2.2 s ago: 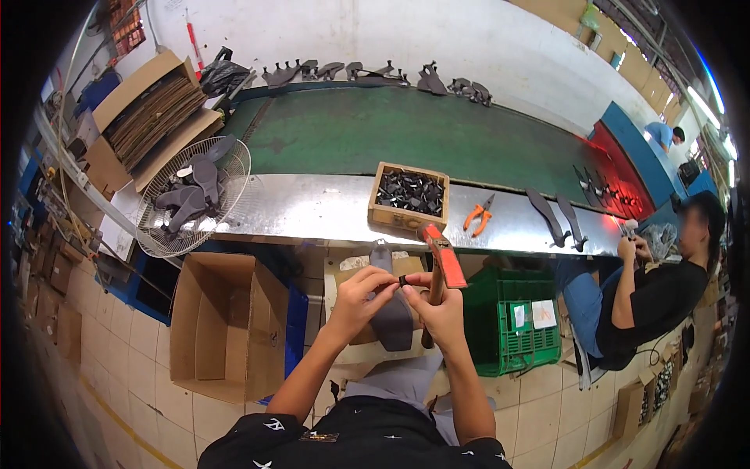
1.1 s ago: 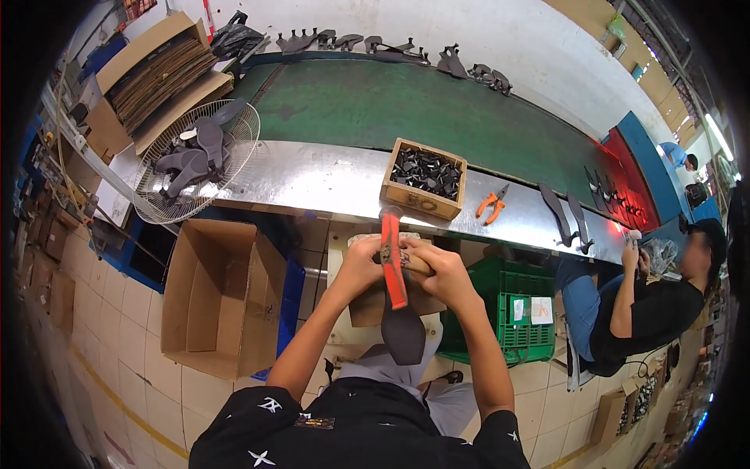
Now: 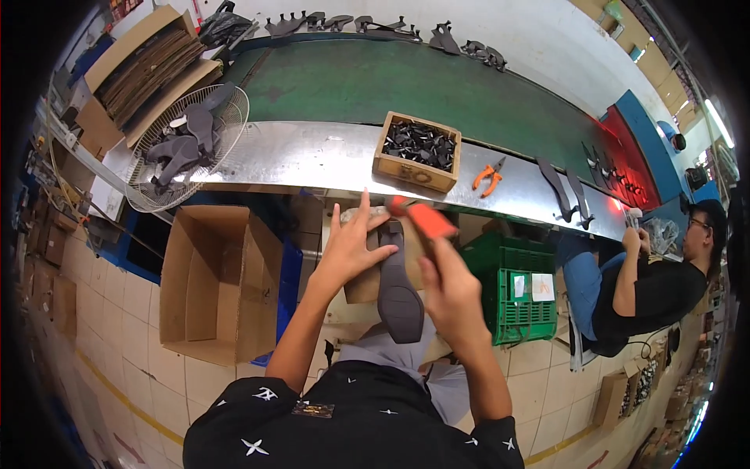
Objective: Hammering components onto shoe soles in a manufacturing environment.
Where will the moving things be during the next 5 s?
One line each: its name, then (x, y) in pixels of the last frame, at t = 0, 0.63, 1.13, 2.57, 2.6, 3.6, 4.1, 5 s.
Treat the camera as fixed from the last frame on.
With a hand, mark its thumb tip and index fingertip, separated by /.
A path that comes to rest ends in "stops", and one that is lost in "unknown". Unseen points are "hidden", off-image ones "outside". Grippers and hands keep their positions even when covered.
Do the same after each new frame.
red-headed hammer with wooden handle: (436, 244) (430, 236) (411, 276) stops
dark grey heeled shoe sole: (397, 285) (394, 364) (408, 417) (198, 137) (192, 140) (197, 128) (297, 96) (492, 404)
dark grey heeled shoe sole: (579, 197) (579, 197) (579, 197) (587, 203) (585, 201) (576, 297) (556, 364) (519, 420)
small black heel tip: (394, 226) (414, 300) (446, 370) hidden hidden hidden hidden hidden
left hand: (396, 250)/(363, 187) (407, 312)/(401, 305) (436, 388)/(433, 387) (164, 139)/(157, 142) (171, 145)/(157, 149) (194, 156)/(191, 149) (223, 126)/(199, 79) (567, 348)/(576, 336)
right hand: (429, 265)/(437, 234) (434, 262)/(437, 228) (448, 393)/(438, 361) (587, 220)/(599, 220) (590, 221)/(602, 221) unknown

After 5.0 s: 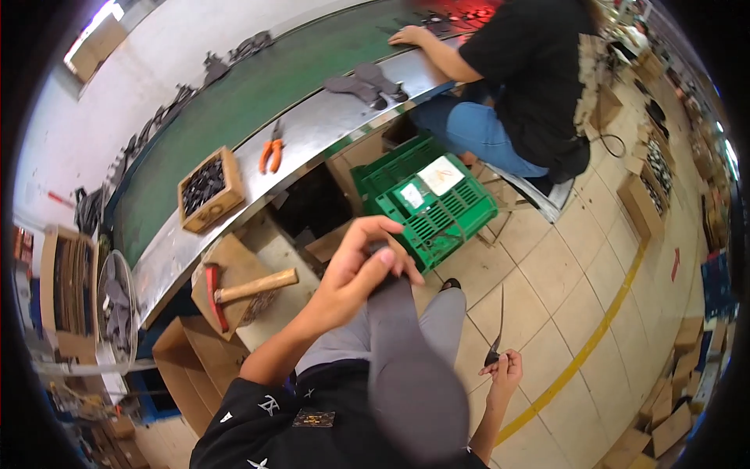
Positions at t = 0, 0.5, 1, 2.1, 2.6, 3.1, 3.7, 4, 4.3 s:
red-headed hammer with wooden handle: (240, 291) (240, 291) (240, 291) (363, 266) (213, 238) (213, 246) (213, 240) (206, 250) (211, 264)
dark grey heeled shoe sole: (404, 352) (423, 196) stops
dark grey heeled shoe sole: (499, 332) (521, 300) (230, 355) (182, 332) (182, 332) (182, 332) (209, 322) stops
small black heel tip: hidden hidden hidden hidden (211, 263) (214, 278) (223, 265) hidden hidden
left hand: (391, 253)/(402, 227) (426, 274)/(422, 218) (260, 350)/(264, 332) (208, 190)/(204, 190) (209, 271)/(205, 265) (214, 286)/(212, 281) (233, 272)/(225, 264) stops
right hand: (506, 355)/(504, 354) (506, 331)/(509, 327) (273, 291)/(274, 249) (355, 279)/(353, 280) (216, 260)/(215, 249) (215, 282)/(221, 275) (217, 263)/(220, 253) (218, 264)/(214, 254) (227, 266)/(221, 258)

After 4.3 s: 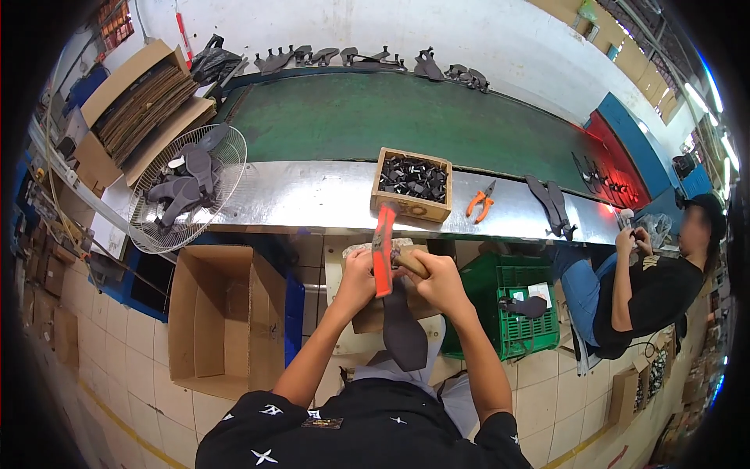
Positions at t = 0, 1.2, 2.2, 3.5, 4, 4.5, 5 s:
red-headed hammer with wooden handle: (398, 258) (473, 290) (408, 279) (403, 292) stops
dark grey heeled shoe sole: (402, 321) (400, 315) (422, 383) (496, 412) (139, 166) (166, 215) (166, 215)
dark grey heeled shoe sole: (559, 208) (559, 208) (559, 208) (559, 208) (558, 207) (596, 169) (390, 362)
small black heel tip: hidden (391, 266) (436, 363) (500, 387) hidden hidden hidden
left hand: (398, 277)/(392, 257) (393, 292)/(360, 232) (423, 370)/(430, 359) (490, 396)/(488, 409) (136, 180)/(129, 180) (312, 218)/(293, 172) (405, 312)/(394, 268)
right hand: (407, 270)/(406, 259) (452, 325)/(457, 286) (426, 299)/(423, 274) (528, 388)/(486, 375) (562, 233)/(570, 232) (589, 193)/(589, 178) (425, 312)/(441, 272)

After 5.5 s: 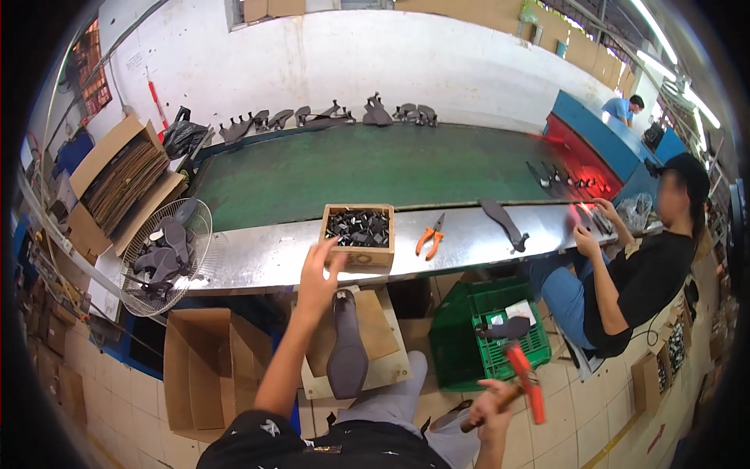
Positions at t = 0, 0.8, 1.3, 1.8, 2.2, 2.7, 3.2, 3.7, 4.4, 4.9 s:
red-headed hammer with wooden handle: (511, 395) (493, 358) (486, 337) (464, 335) (382, 294) (365, 300) (360, 303) (376, 316) (386, 324) (408, 307)
dark grey heeled shoe sole: (346, 345) (346, 345) (346, 345) (346, 345) (350, 359) (352, 363) (352, 364) (350, 361) (352, 361) (356, 370)
small black heel tip: hidden hidden (384, 292) (386, 337) (349, 301) hidden hidden hidden hidden (345, 325)
left hand: (343, 258)/(334, 242) (342, 218)/(343, 216) (374, 295)/(383, 305) (369, 341)/(373, 343) (350, 311)/(344, 294) (347, 313)/(346, 299) (346, 313)/(345, 303) (345, 313)/(346, 299) (346, 326)/(316, 278) (343, 336)/(336, 331)
right hand: (480, 395)/(480, 384) (469, 354)/(462, 358) (435, 337)/(436, 320) (392, 349)/(393, 333) (360, 307)/(362, 295) (355, 310)/(355, 302) (354, 307)/(351, 295) (362, 330)/(364, 307) (361, 335)/(360, 317) (371, 321)/(374, 297)

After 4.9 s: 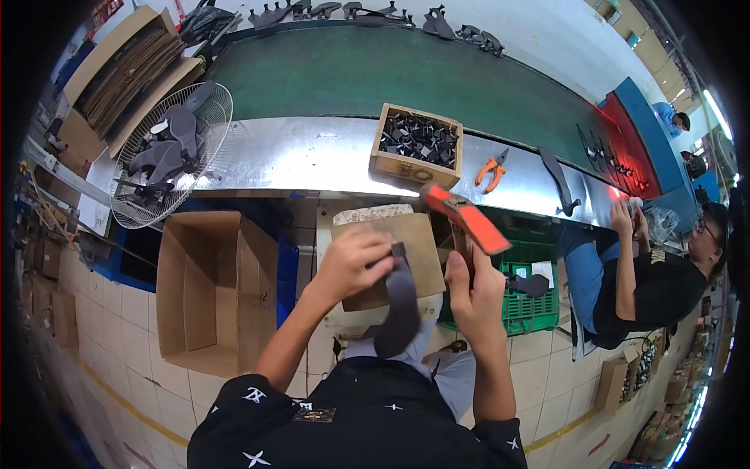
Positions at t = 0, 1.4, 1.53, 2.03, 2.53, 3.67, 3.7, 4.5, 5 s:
red-headed hammer with wooden handle: (462, 240) (355, 258) (355, 258) (355, 258) (364, 251) (485, 365) (488, 362) (511, 323) (480, 293)
dark grey heeled shoe sole: (400, 305) (521, 321) (526, 304) (531, 298) stops
dark grey heeled shoe sole: hidden (569, 179) (569, 179) (564, 187) (430, 243) (377, 274) stops
small black heel tip: hidden hidden hidden hidden hidden hidden hidden (504, 314) (461, 285)
left hand: (394, 263)/(386, 256) (557, 285)/(558, 263) (579, 238)/(577, 220) (585, 181)/(583, 171) (448, 141)/(455, 136) (423, 109)/(422, 103) (430, 113)/(429, 107) (489, 316)/(497, 296) (454, 301)/(451, 281)
right hand: (447, 257)/(455, 227) (525, 320)/(528, 309) (531, 309)/(534, 304) (484, 390)/(484, 388) (421, 288)/(439, 262) (504, 352)/(497, 350) (507, 350)/(499, 347) (500, 318)/(511, 301) (469, 285)/(463, 275)

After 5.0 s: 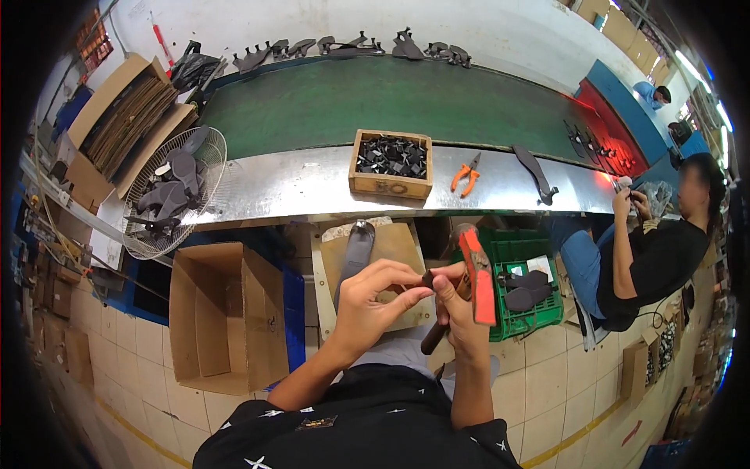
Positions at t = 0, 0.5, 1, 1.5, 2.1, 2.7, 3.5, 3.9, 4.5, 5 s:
red-headed hammer with wooden handle: (464, 293) (422, 279) (406, 228) (397, 238) (393, 245) (453, 266) (430, 298) (428, 295) (432, 284) (428, 283)
dark grey heeled shoe sole: (355, 264) (355, 264) (373, 297) (383, 301) stops
small black heel tip: (429, 280) (393, 275) (377, 241) hidden hidden (381, 248) (409, 267) (400, 277) (402, 264) (388, 266)
left hand: (424, 295)/(418, 278) (382, 276)/(368, 246) (378, 247)/(372, 233) (380, 253)/(374, 242) (380, 255)/(375, 242) (386, 255)/(384, 242) (399, 266)/(396, 259) (393, 284)/(392, 278) (394, 284)/(391, 251) (394, 278)/(383, 245)
right hand: (436, 279)/(432, 272) (400, 273)/(396, 258) (389, 240)/(395, 230) (386, 249)/(390, 234) (386, 256)/(386, 239) (441, 248)/(439, 246) (424, 280)/(418, 270) (410, 286)/(411, 280) (411, 266)/(406, 261) (398, 267)/(395, 259)

